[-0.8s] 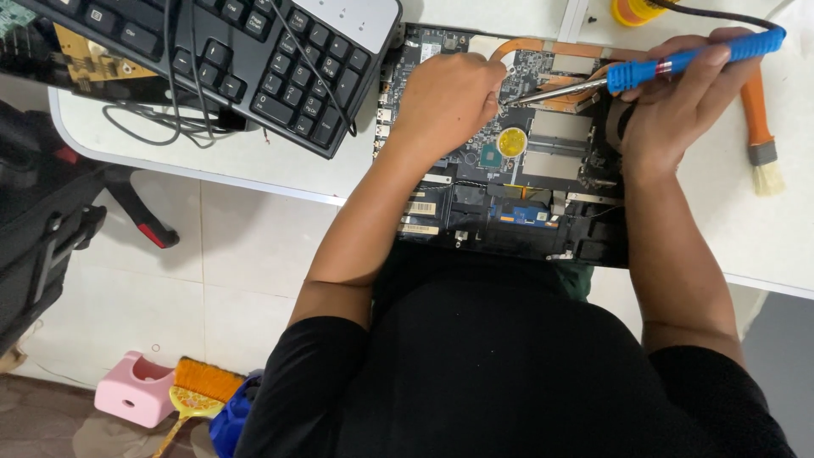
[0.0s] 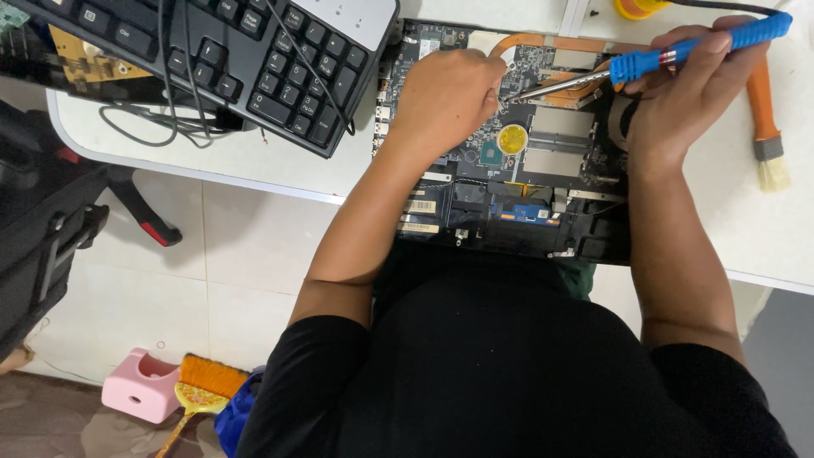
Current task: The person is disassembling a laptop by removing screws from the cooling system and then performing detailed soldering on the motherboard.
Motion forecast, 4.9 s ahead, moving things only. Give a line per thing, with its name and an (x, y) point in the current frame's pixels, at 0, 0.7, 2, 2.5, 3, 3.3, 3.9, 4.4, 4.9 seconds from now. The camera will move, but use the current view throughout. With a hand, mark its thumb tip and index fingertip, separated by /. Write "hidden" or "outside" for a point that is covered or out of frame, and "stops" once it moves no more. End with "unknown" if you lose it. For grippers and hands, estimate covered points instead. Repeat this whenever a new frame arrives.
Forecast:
blue-handled soldering iron: (645, 62) (645, 62) (646, 63) (646, 63) (646, 62) (645, 62) (645, 63) (656, 71) (628, 135)
right hand: (723, 40)/(707, 29) (723, 40)/(707, 30) (724, 44)/(707, 36) (723, 42)/(706, 34) (722, 41)/(705, 33) (723, 41)/(706, 33) (723, 42)/(706, 34) (738, 51)/(721, 45) (676, 164)/(683, 158)

